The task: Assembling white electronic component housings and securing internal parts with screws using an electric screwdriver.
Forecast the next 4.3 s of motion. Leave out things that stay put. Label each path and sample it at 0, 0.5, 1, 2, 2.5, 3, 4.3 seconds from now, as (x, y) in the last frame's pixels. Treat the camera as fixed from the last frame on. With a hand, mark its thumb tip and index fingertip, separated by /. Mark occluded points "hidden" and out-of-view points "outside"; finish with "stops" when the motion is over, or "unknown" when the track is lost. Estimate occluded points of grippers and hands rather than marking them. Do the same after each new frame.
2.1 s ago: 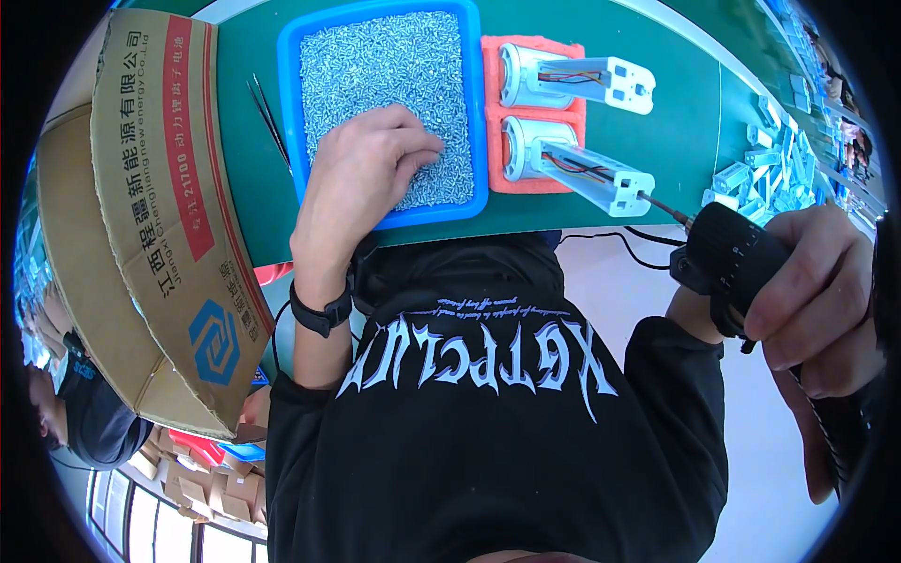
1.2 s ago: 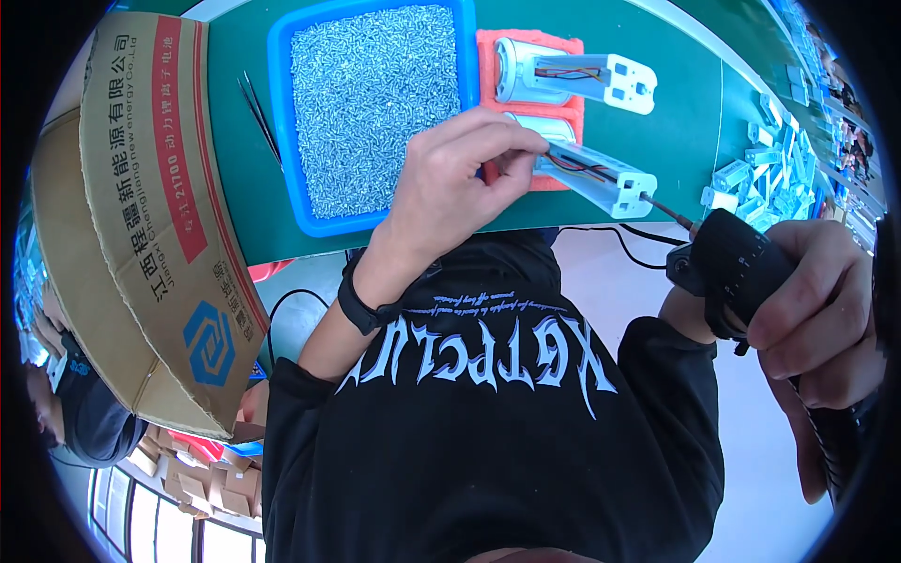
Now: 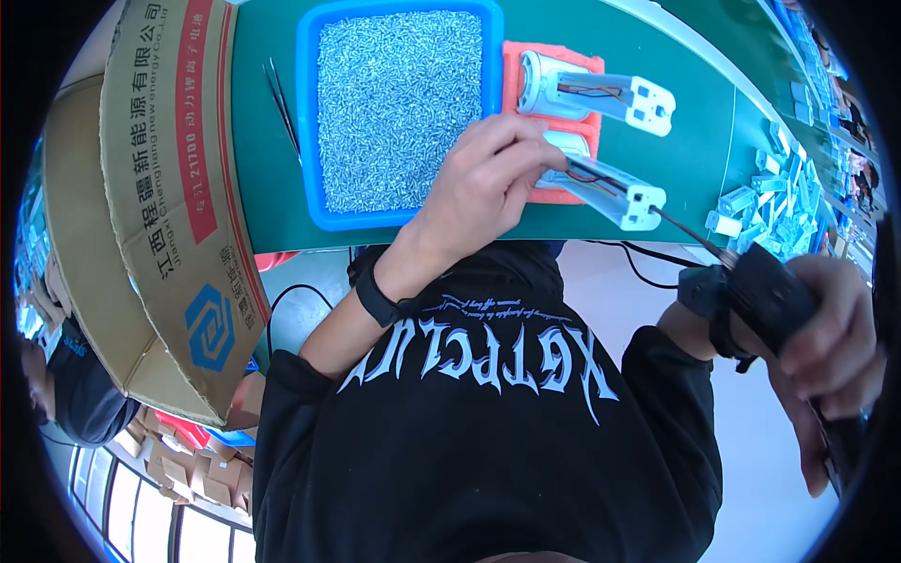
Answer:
black electric screwdriver: (800, 331) (816, 299) (811, 319) (775, 311) (781, 303) (782, 288) (786, 322)
left hand: (539, 163)/(559, 158) (550, 171)/(564, 159) (558, 178)/(573, 160) (457, 140)/(466, 131) (530, 149)/(537, 140) (543, 158)/(545, 143) (469, 158)/(472, 138)

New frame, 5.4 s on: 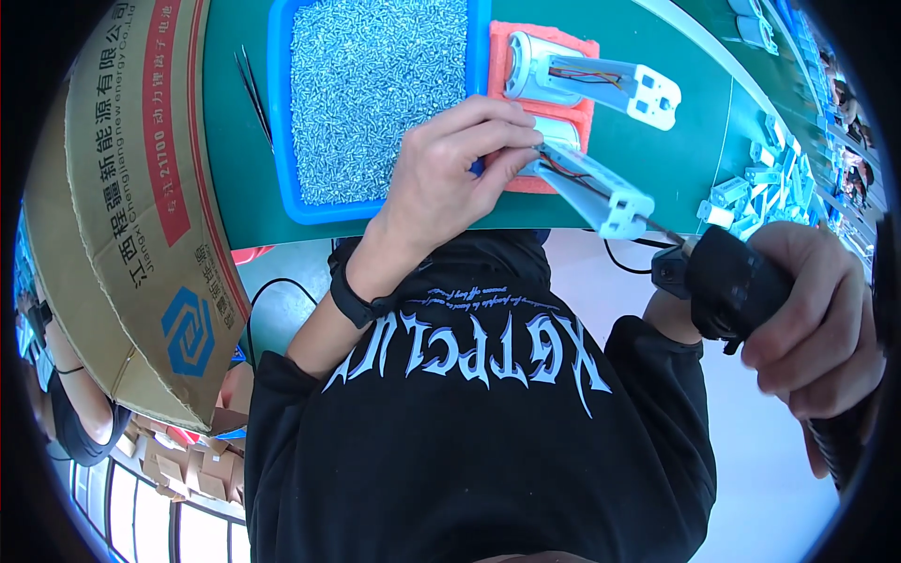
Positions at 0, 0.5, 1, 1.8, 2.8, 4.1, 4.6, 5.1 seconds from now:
black electric screwdriver: (774, 321) hidden hidden (835, 256) (822, 240) (854, 242) hidden hidden
left hand: (527, 149)/(534, 136) (532, 112)/(544, 98) (561, 95)/(578, 82) (553, 113)/(567, 92) (461, 96)/(457, 86) (547, 90)/(553, 72) (545, 100)/(569, 82) (454, 88)/(464, 53)

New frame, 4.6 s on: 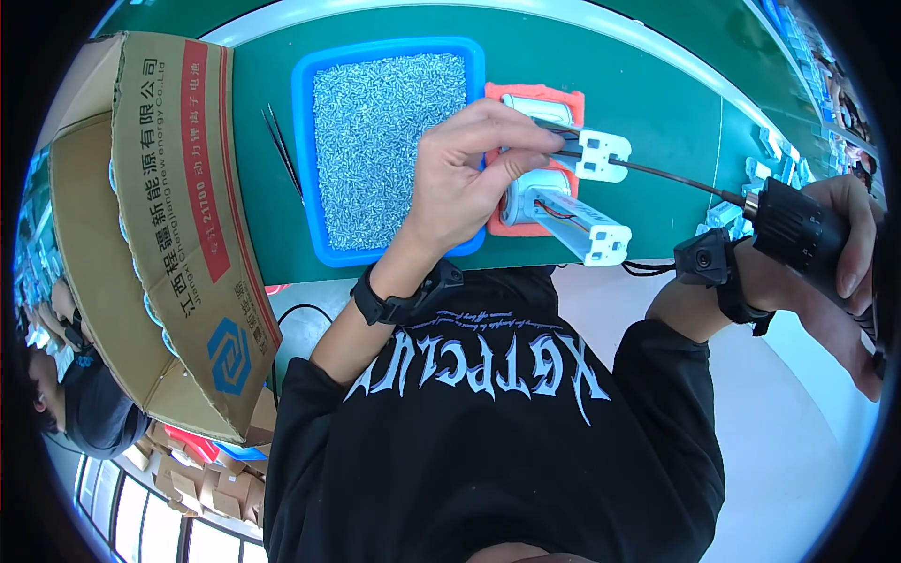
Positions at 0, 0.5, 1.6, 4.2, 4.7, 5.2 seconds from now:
black electric screwdriver: hidden hidden (783, 238) hidden hidden (848, 236)
left hand: (535, 155)/(554, 138) (457, 148)/(463, 117) (465, 111)/(481, 99) (537, 155)/(551, 117) (536, 156)/(551, 115) (522, 156)/(525, 106)

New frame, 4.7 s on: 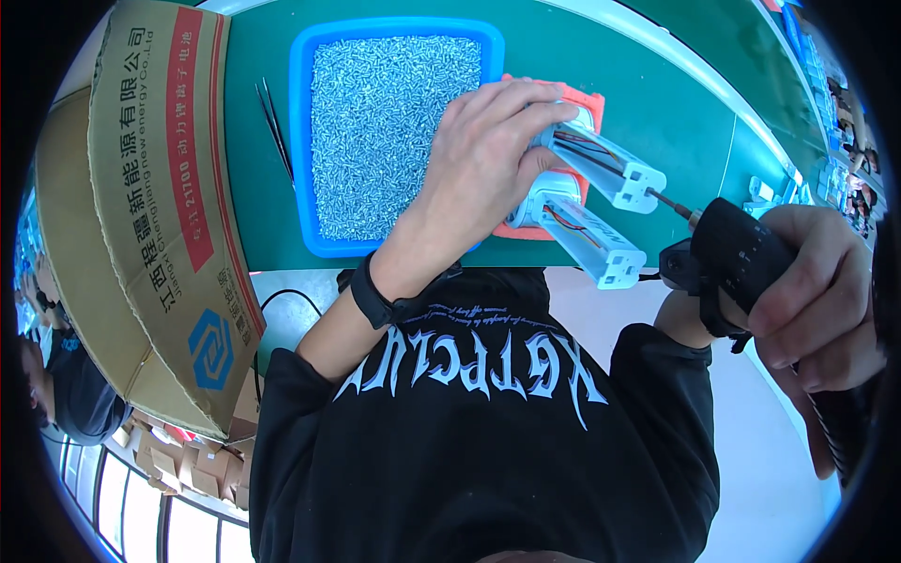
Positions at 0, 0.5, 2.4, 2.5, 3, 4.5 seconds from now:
black electric screwdriver: hidden (849, 284) (655, 136) (676, 118) (687, 129) (687, 129)
white housing with attached handle: (591, 155) (586, 134) hidden hidden hidden hidden
left hand: (545, 156)/(566, 116) (532, 156)/(542, 104) unknown

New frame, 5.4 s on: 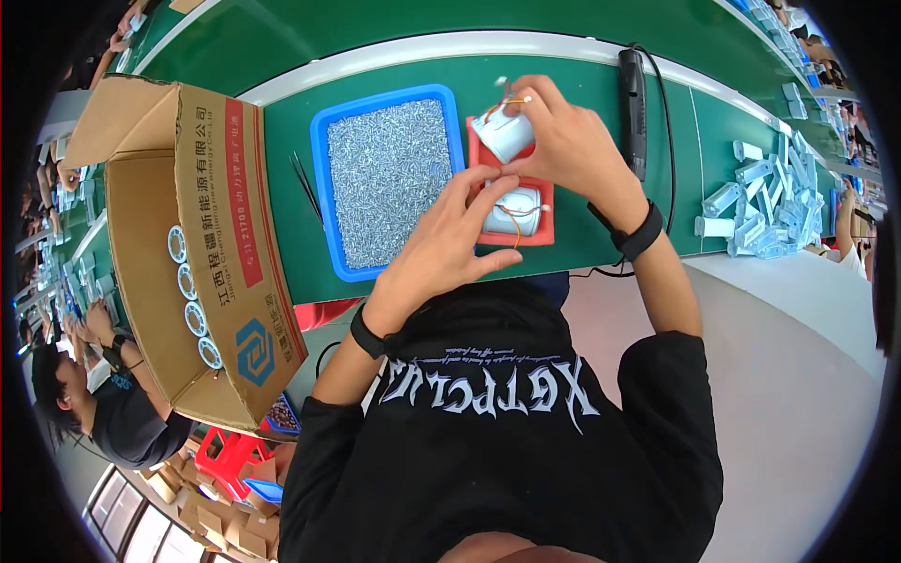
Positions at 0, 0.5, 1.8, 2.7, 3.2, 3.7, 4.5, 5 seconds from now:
white cylindrical housing with wires: (504, 131) (510, 146) (487, 153) (512, 160) (513, 156) (513, 155) (510, 161) (499, 156)
white plastic handle shell: hidden hidden (691, 116) (549, 185) (570, 192) (655, 124) (572, 121) (537, 128)
left hand: (517, 260)/(514, 182) (507, 251)/(514, 198) (473, 255)/(493, 213) (508, 142)/(518, 135) (512, 131)/(518, 128) (522, 129)/(528, 123) (516, 156)/(521, 127) (505, 175)/(493, 127)
right hand: (513, 163)/(508, 120) (521, 172)/(524, 133) (663, 134)/(682, 114) (640, 135)/(646, 97) (594, 189)/(567, 164) (628, 118)/(611, 88) (575, 152)/(579, 95) (527, 157)/(519, 120)

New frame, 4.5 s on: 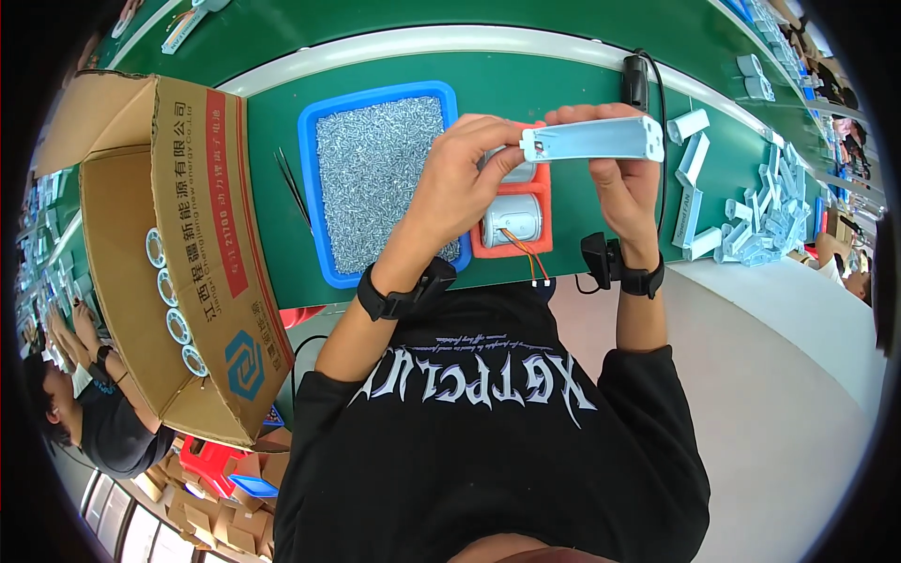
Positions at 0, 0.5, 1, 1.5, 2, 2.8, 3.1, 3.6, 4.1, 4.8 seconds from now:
white cylindrical housing with wires: (512, 166) (501, 160) (500, 163) (499, 161) (495, 162) (505, 161) stops
white plastic handle shell: (591, 139) (547, 138) (540, 147) (508, 159) (503, 158) (541, 156) stops
white plastic handle shell: (687, 125) (687, 125) (687, 125) (687, 125) (687, 125) (674, 108) (692, 102) (631, 149) (612, 248) (575, 254)
left hand: (520, 162)/(526, 132) (506, 180)/(496, 129) (507, 188)/(499, 124) (503, 188)/(498, 130) (508, 188)/(495, 145) (503, 252)/(526, 229) (504, 247)/(517, 235) (514, 237)/(524, 231) (523, 234)/(528, 223) (524, 243)/(523, 228)
right hand: (587, 168)/(595, 108) (531, 163)/(525, 124) (533, 168)/(523, 128) (523, 177)/(513, 140) (516, 170)/(518, 142) (679, 116)/(671, 91) (694, 114)/(695, 86) (616, 124)/(623, 93) (640, 262)/(678, 213) (586, 275)/(620, 267)

